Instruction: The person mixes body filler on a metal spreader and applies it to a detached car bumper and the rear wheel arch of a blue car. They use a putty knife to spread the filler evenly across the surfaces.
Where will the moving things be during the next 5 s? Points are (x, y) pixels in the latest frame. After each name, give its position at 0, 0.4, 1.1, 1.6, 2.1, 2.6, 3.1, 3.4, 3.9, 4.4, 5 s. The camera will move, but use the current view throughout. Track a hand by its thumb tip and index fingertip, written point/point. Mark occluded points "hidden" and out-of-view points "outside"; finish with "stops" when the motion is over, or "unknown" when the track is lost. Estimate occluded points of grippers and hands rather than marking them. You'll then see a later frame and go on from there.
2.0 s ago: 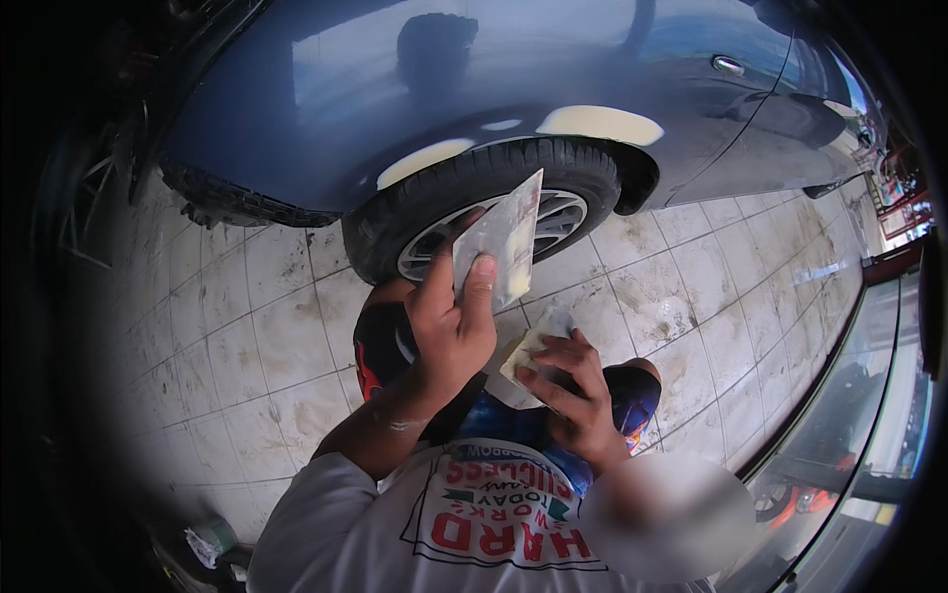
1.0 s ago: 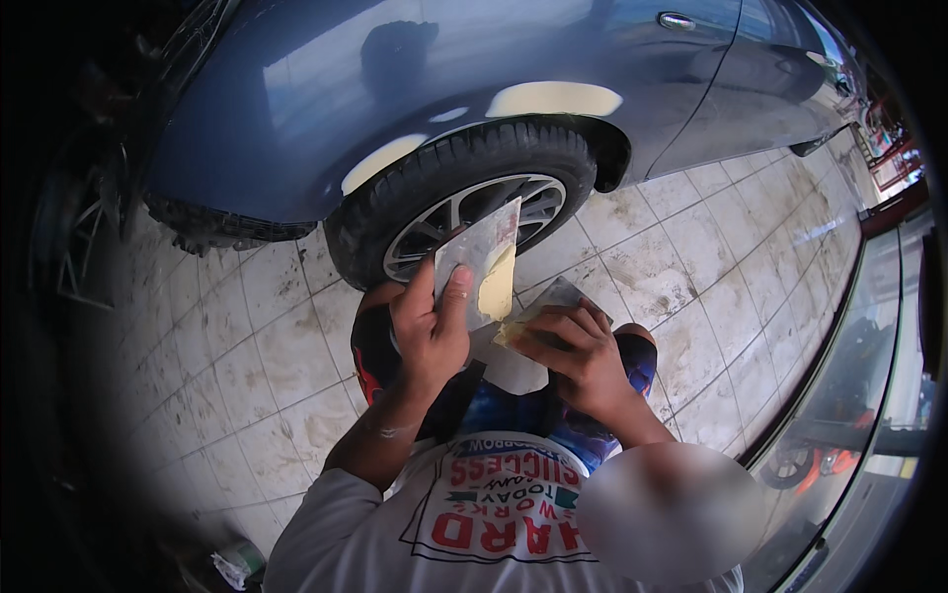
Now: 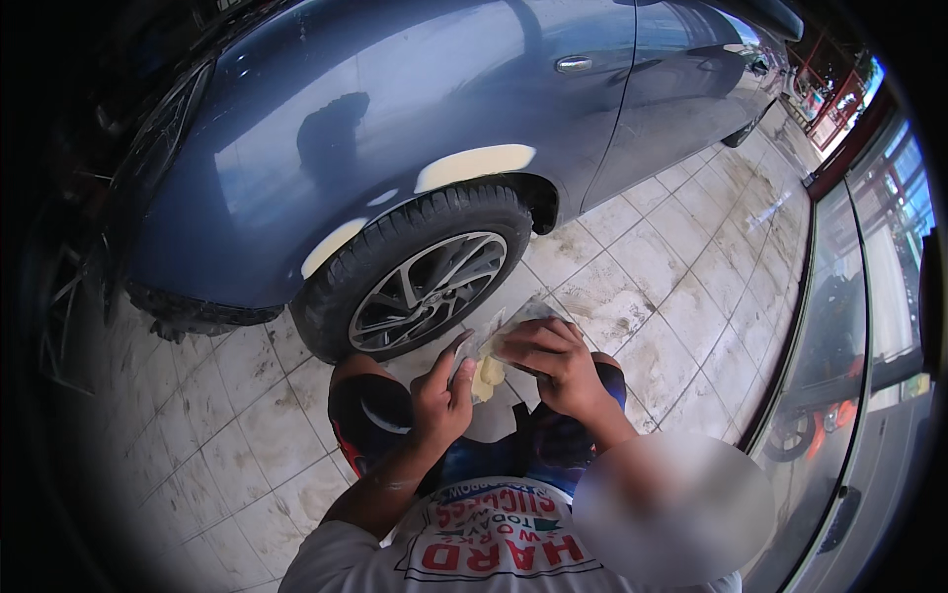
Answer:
metal spreader with filler blob and red stain: (471, 363) (425, 302) (439, 344) (451, 338) (454, 355) (452, 314) (450, 307) (467, 314) (471, 365) (437, 320) (454, 333)
plain metal putty spreader: (524, 335) (491, 364) (497, 362) (492, 377) (523, 323) (509, 333) (524, 364) (505, 347) (550, 333) (490, 385) (501, 358)
left hand: (466, 360)/(465, 336) (412, 317)/(409, 300) (410, 340)/(410, 327) (438, 348)/(430, 326) (432, 341)/(432, 326) (423, 316)/(407, 292) (441, 320)/(432, 295) (448, 335)/(445, 310) (454, 354)/(453, 338) (430, 336)/(420, 309) (431, 342)/(423, 322)
right hand: (544, 375)/(507, 357) (513, 405)/(482, 392) (511, 394)/(485, 368) (502, 408)/(463, 397) (540, 355)/(503, 338) (506, 395)/(475, 376) (526, 394)/(487, 369) (522, 396)/(480, 376) (556, 360)/(524, 341) (521, 417)/(484, 409) (521, 401)/(485, 388)

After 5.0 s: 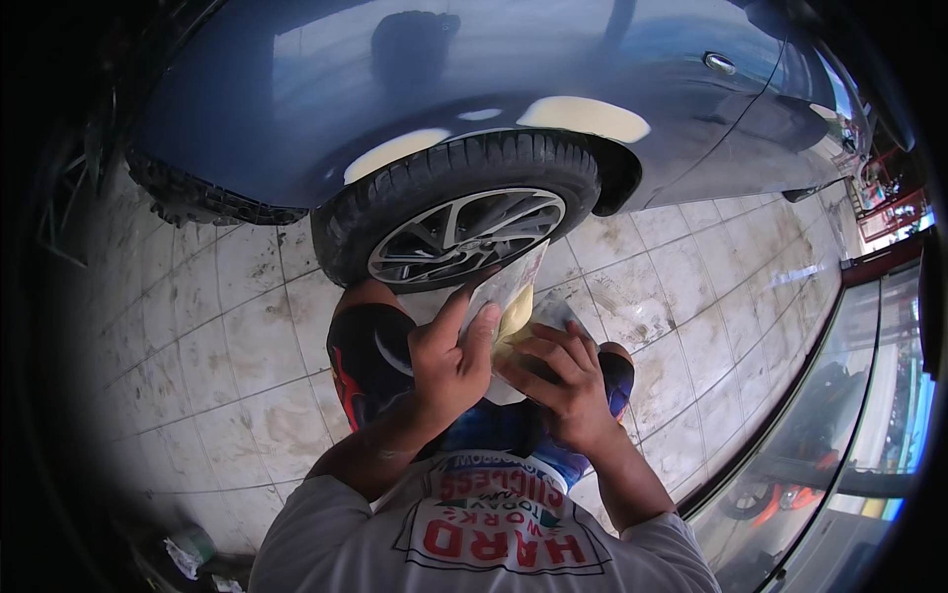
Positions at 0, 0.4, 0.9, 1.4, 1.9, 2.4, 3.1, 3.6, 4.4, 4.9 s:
metal spreader with filler blob and red stain: (507, 299) (482, 299) (478, 343) (454, 278) (468, 308) (462, 279) (468, 295) (370, 264) (274, 326) (297, 324)
plain metal putty spreader: (539, 338) (527, 338) (565, 319) (495, 366) (561, 336) (552, 367) (581, 333) (490, 349) (435, 363) (512, 147)
left hand: (477, 301)/(473, 275) (468, 307)/(465, 274) (458, 325)/(462, 303) (436, 299)/(431, 264) (445, 301)/(446, 281) (433, 274)/(438, 254) (455, 292)/(458, 274) (346, 284)/(338, 251) (242, 323)/(242, 295) (265, 317)/(268, 286)
right hand: (544, 389)/(513, 366) (533, 390)/(494, 366) (568, 348)/(542, 323) (518, 402)/(488, 386) (552, 367)/(551, 337) (562, 374)/(565, 324) (577, 351)/(584, 319) (509, 362)/(496, 321) (531, 338)/(446, 303) (465, 201)/(473, 146)

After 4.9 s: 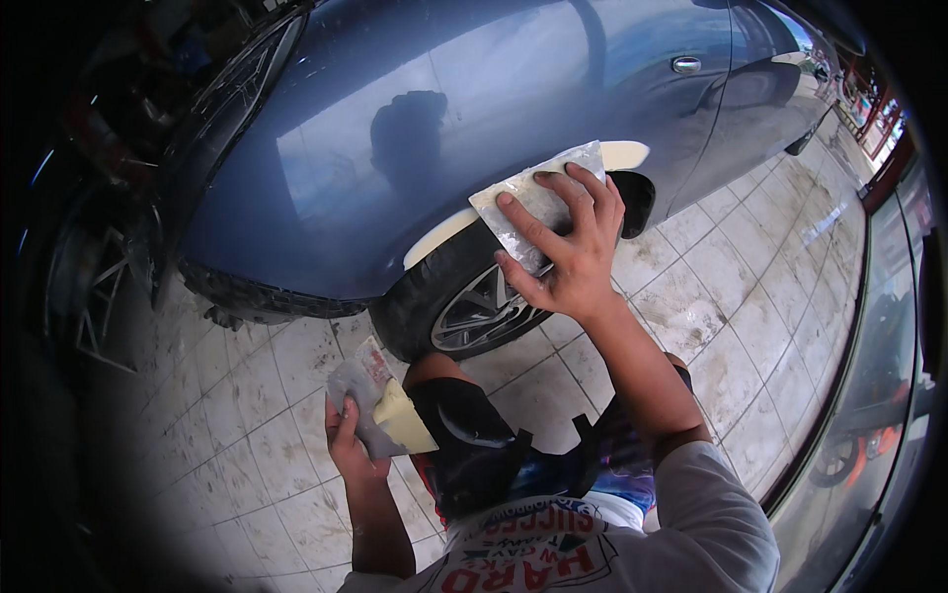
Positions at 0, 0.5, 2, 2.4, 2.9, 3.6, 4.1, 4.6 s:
metal spreader with filler blob and red stain: (378, 402) (387, 403) (423, 390) (415, 397) (405, 409) (380, 410) (367, 404) (426, 361)
plain metal putty spreader: (539, 205) (576, 192) (615, 190) (580, 201) (560, 204) (475, 244) (447, 258) (480, 376)
left hand: (346, 400)/(342, 372) (355, 398)/(348, 373) (390, 387)/(384, 360) (383, 396)/(378, 368) (372, 405)/(365, 379) (350, 415)/(339, 386) (334, 416)/(327, 393) (405, 383)/(393, 354)
right hand: (512, 261)/(507, 212) (542, 233)/(552, 184) (580, 228)/(600, 187) (542, 242)/(561, 198) (521, 249)/(531, 202) (449, 297)/(437, 260) (429, 308)/(405, 283) (492, 441)/(459, 410)

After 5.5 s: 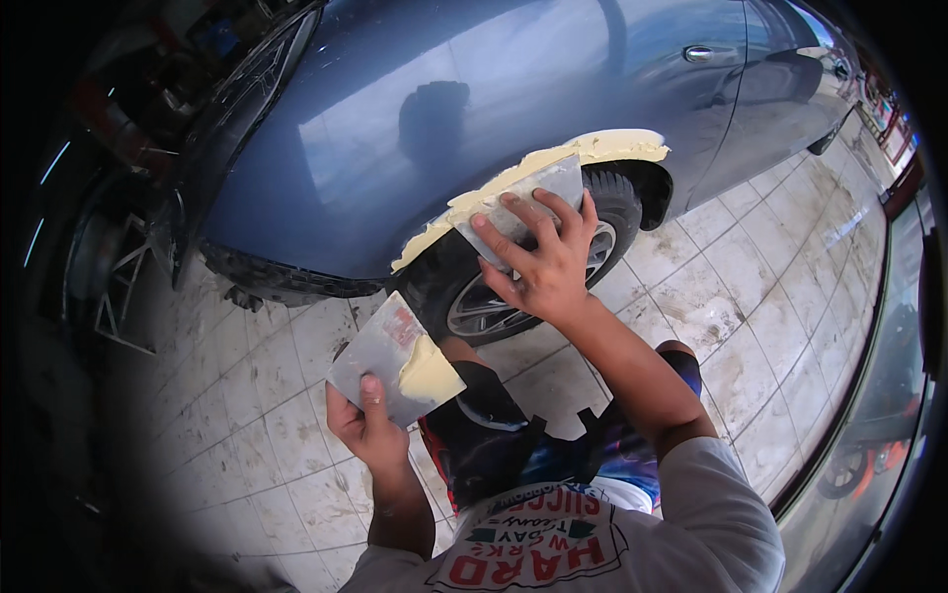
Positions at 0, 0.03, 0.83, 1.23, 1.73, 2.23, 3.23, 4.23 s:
metal spreader with filler blob and red stain: (396, 363) (390, 364) (351, 378) (356, 376) (391, 357) (405, 355) (426, 354) (413, 362)
plain metal putty spreader: (521, 212) (523, 217) (465, 245) (508, 239) (595, 181) (555, 184) (640, 176) (621, 186)
left hand: (362, 375)/(356, 354) (358, 377)/(352, 356) (320, 393)/(310, 372) (328, 383)/(315, 363) (357, 365)/(341, 340) (371, 367)/(357, 342) (393, 361)/(379, 332) (382, 371)/(370, 344)
right hand: (495, 264)/(483, 220) (495, 270)/(482, 226) (452, 299)/(424, 272) (479, 288)/(465, 251) (549, 226)/(570, 179) (521, 237)/(525, 190) (605, 202)/(633, 162) (585, 220)/(604, 172)

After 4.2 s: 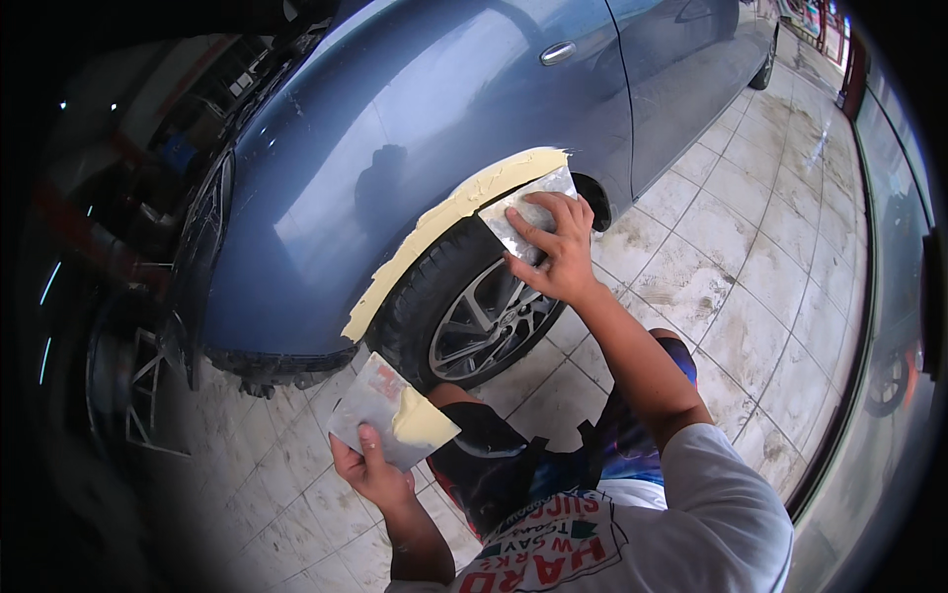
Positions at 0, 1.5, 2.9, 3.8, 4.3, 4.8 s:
metal spreader with filler blob and red stain: (390, 415) (357, 446) (265, 105) (404, 31) (413, 19) (418, 17)
plain metal putty spreader: (529, 213) (426, 311) (568, 224) (571, 187) (570, 186) (552, 187)
left hand: (363, 427)/(352, 407) (337, 462)/(332, 446) (234, 53)/(228, 63) outside outside outside
right hand: (508, 255)/(507, 207) (430, 359)/(402, 341) (563, 239)/(572, 213) (561, 223)/(574, 166) (559, 218)/(575, 163) (537, 212)/(561, 159)

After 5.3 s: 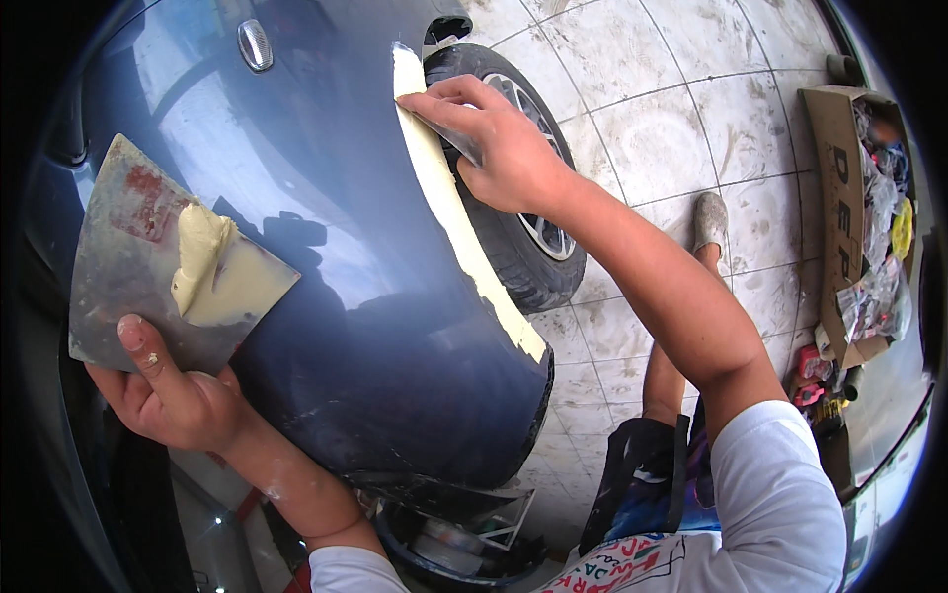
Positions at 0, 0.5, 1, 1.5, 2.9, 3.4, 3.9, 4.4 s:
metal spreader with filler blob and red stain: (172, 264) (167, 261) (165, 259) (159, 263) (139, 287) (168, 273) (178, 287) (185, 297)
plain metal putty spreader: (447, 135) (467, 189) (488, 228) (512, 274) (595, 332) (513, 168) (508, 144) (483, 116)
left hand: (123, 321)/(109, 288) (120, 317)/(105, 289) (117, 315)/(106, 287) (116, 311)/(100, 290) (98, 324)/(89, 314) (130, 321)/(120, 301) (138, 334)/(127, 316) (143, 342)/(132, 326)
right hand: (472, 152)/(402, 106) (481, 207)/(418, 171) (507, 271)/(445, 240) (520, 316)/(473, 306) (600, 375)/(571, 378) (541, 184)/(490, 139) (540, 164)/(481, 119) (506, 133)/(454, 84)

